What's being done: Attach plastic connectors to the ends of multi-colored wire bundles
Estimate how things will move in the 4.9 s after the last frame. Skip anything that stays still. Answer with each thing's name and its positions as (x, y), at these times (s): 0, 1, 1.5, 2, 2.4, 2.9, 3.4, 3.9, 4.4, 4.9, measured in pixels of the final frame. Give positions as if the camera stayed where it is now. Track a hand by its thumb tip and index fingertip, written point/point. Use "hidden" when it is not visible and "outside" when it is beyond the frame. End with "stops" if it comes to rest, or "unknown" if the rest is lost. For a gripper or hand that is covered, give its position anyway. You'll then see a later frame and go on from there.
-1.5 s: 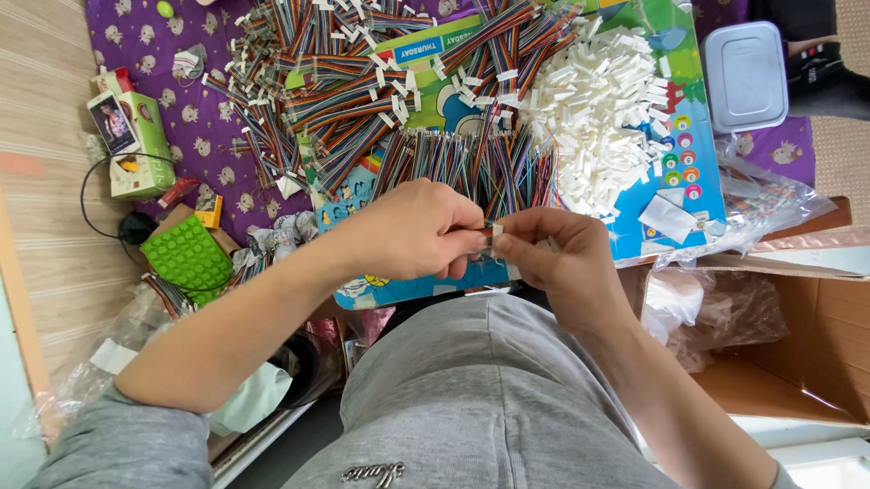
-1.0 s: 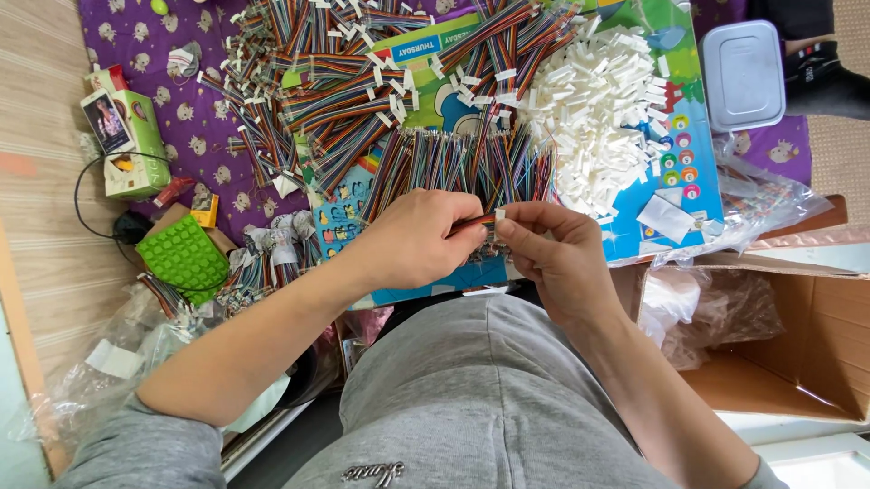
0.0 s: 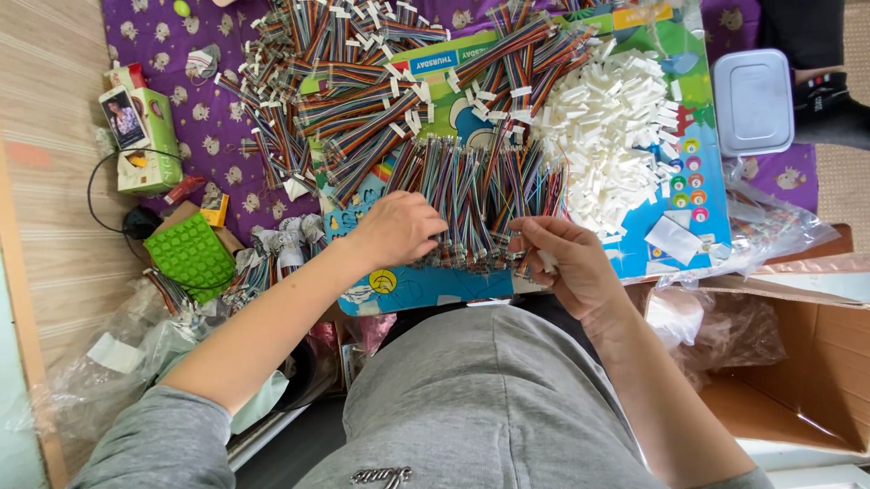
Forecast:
multi-colored wire bundle: hidden (497, 179) (503, 169) (520, 160) (488, 165) (485, 256) (479, 267) (475, 269) (472, 270) (465, 279)
left hand: (438, 247)/(440, 232) (461, 247)/(457, 239) (509, 207)/(510, 214) (525, 225)/(535, 229) (515, 193)/(523, 204) (524, 210)/(525, 218) (527, 227)/(527, 227) (525, 230)/(528, 230) (526, 235)/(527, 237) (521, 239)/(520, 242)
right hand: (528, 227)/(515, 227) (491, 206)/(490, 207) (521, 215)/(503, 243) (509, 246)/(498, 251) (506, 257)/(496, 264) (538, 180)/(518, 190) (511, 179)/(506, 199) (525, 178)/(508, 204) (535, 181)/(524, 227) (533, 190)/(511, 218)

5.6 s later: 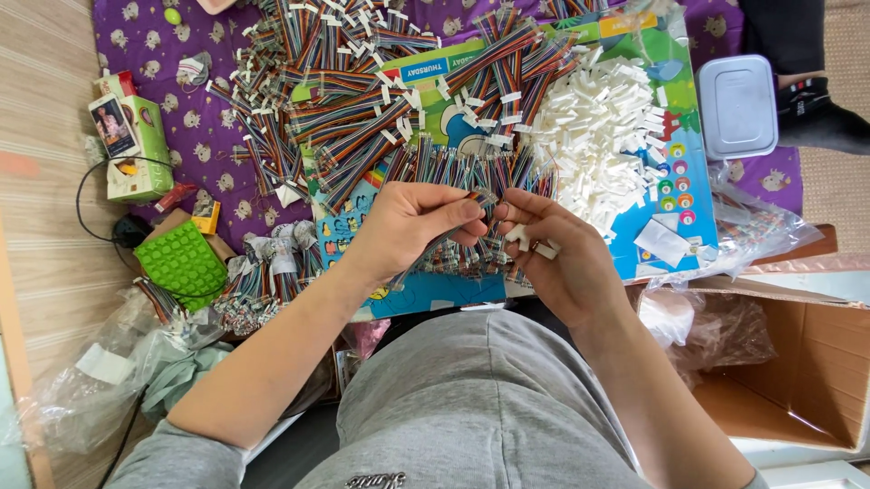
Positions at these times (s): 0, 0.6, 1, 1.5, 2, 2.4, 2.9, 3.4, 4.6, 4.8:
multi-colored wire bundle: (435, 249) (439, 252) (434, 271) (414, 281) (416, 278) (417, 276) (419, 276) (417, 274) (476, 259) (480, 253)
white plastic connector: (514, 234) (492, 236) (485, 239) (502, 257) (500, 260) (504, 262) (502, 260) (501, 257) (491, 252) (493, 248)
handful of white plastic connectors: (542, 249) (528, 253) (527, 254) (549, 282) (551, 287) (553, 289) hidden hidden (537, 262) (537, 257)
left hand: (480, 209)/(487, 209) (494, 259)/(500, 259) (495, 282)/(497, 280) (481, 279)/(482, 282) (479, 278)/(479, 284) (484, 277)/(487, 287) (484, 278)/(488, 286) (479, 273)/(487, 282) (472, 260)/(475, 284) (478, 259)/(481, 284)
right hand: (527, 236)/(507, 195) (512, 239)/(501, 229) (493, 250)/(487, 232) (512, 270)/(505, 253) (513, 274)/(504, 256) (512, 274)/(502, 259) (510, 268)/(500, 260) (505, 264)/(499, 257) (493, 256)/(487, 250) (492, 258)/(490, 248)

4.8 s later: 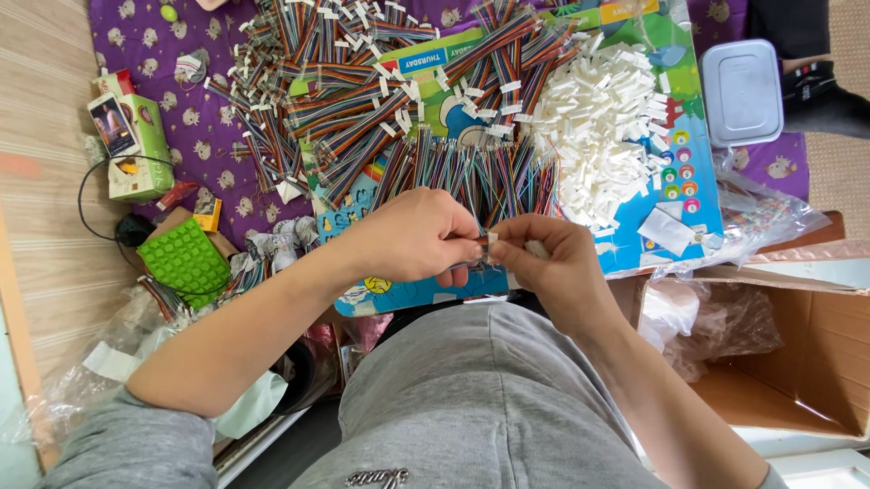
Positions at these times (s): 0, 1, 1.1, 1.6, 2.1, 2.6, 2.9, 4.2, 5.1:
multi-colored wire bundle: (478, 246) (453, 240) (442, 235) (354, 154) stops
multi-colored wire bundle: hidden hidden hidden hidden hidden hidden hidden (553, 182) (474, 167)
white plastic connector: (492, 240) (479, 236) (468, 238) (401, 143) stops
left hand: (476, 251)/(479, 277) (470, 253)/(462, 272) (459, 245)/(460, 263) (460, 247)/(444, 221) (472, 241)/(462, 239) (461, 230)/(464, 232) (456, 238)/(471, 236) (459, 212)/(467, 209) (480, 141)/(494, 141)
right hand: (490, 250)/(488, 241) (480, 244)/(480, 238) (470, 244)/(472, 236) (541, 212)/(530, 219) (470, 222)/(467, 245) (499, 226)/(501, 245) (476, 229)/(480, 243) (578, 243)/(584, 258) (510, 248)/(509, 251)

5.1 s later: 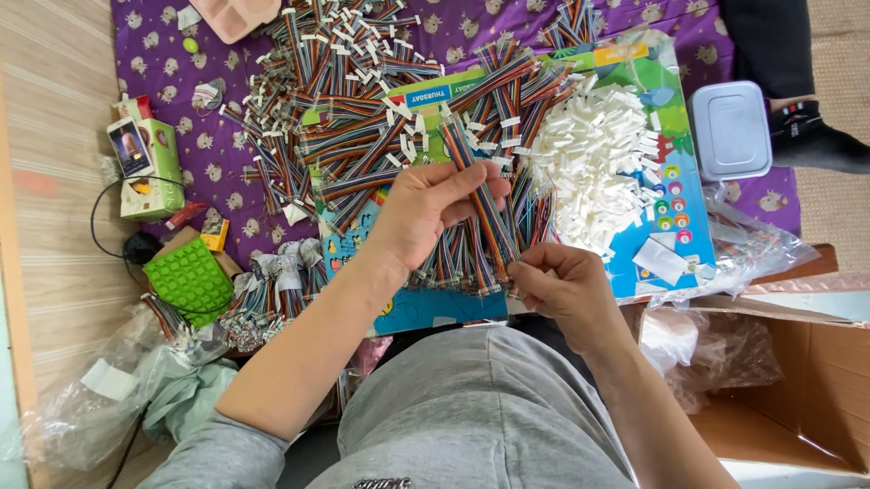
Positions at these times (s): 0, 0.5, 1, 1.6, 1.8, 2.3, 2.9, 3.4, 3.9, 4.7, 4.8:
multi-colored wire bundle: (478, 194) (473, 256) (462, 289) (450, 282) (446, 277) (443, 283) (426, 283) stops
white plastic connector: hidden hidden hidden hidden (515, 250) (500, 261) (511, 269) (508, 269) (508, 281) (503, 276) (501, 275)
handful of white plastic connectors: hidden hidden hidden (541, 257) (533, 268) (537, 289) (547, 296) (554, 300) (554, 304) stops
left hand: (485, 172)/(498, 171) (499, 192)/(511, 205) (520, 255)/(516, 261) (502, 241)/(503, 247) (492, 241)/(500, 248) (500, 290)/(502, 296) (495, 285)/(491, 291) (488, 282)/(491, 292) (486, 289)/(489, 299) stops
right hand: (511, 273)/(511, 275) (519, 269)/(504, 271) (514, 218)/(505, 225) (536, 220)/(521, 195) (524, 252)/(518, 214) (509, 269)/(500, 233) (519, 275)/(509, 263) (517, 279)/(507, 267) (515, 292)/(504, 275) stops

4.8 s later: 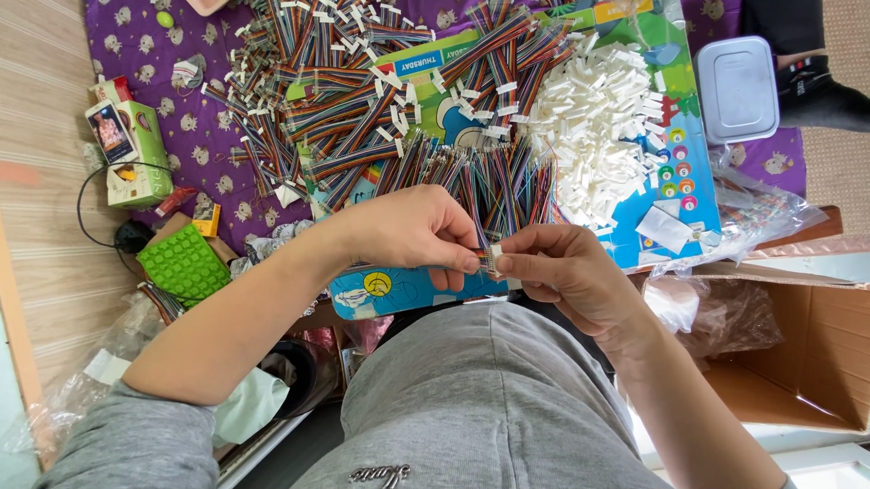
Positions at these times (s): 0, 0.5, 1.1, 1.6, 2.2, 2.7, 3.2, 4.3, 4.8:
handful of white plastic connectors: (550, 286) (553, 285) (549, 285) (557, 287) (550, 259) stops

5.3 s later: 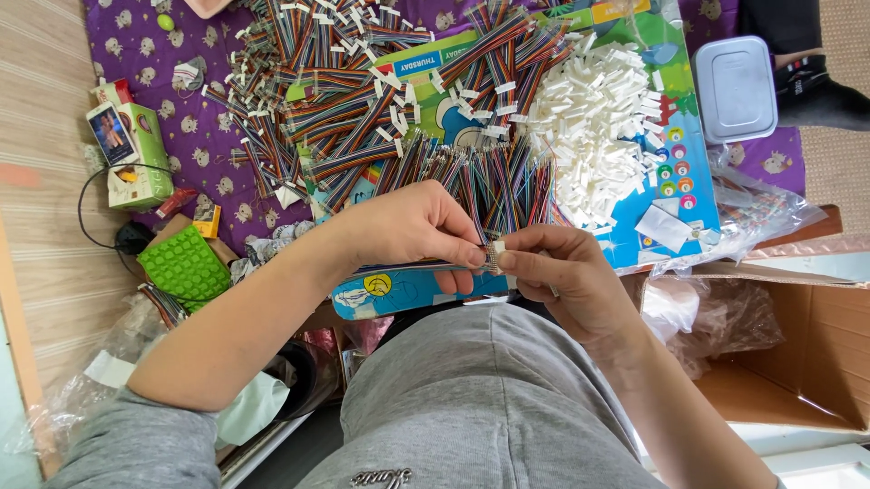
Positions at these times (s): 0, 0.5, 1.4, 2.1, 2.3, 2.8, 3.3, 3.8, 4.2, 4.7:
multi-colored wire bundle: (415, 265) (485, 249) (476, 236) (454, 250) (453, 254) (457, 260) (465, 240) (462, 236) (416, 236) (420, 233)
white plastic connector: (499, 249) (502, 242) (494, 231) (480, 236) (479, 240) (481, 242) (481, 235) (506, 215) stops
handful of white plastic connectors: hidden hidden (544, 246) (530, 243) (528, 244) (527, 243) (527, 240) (539, 250) stops
left hand: (477, 263)/(488, 271) (484, 256)/(494, 275) (479, 242)/(479, 268) (459, 242)/(459, 271) (454, 241)/(452, 266) (462, 247)/(456, 283) (466, 241)/(462, 268) (487, 257)/(487, 253) (475, 245)/(466, 249) (477, 238)/(469, 248)
right hand: (502, 265)/(496, 247) (506, 260)/(503, 243) (494, 247)/(493, 235) (483, 250)/(482, 239) (479, 253)/(479, 241) (479, 254)/(477, 246) (482, 249)/(481, 241) (510, 221)/(505, 214) stops

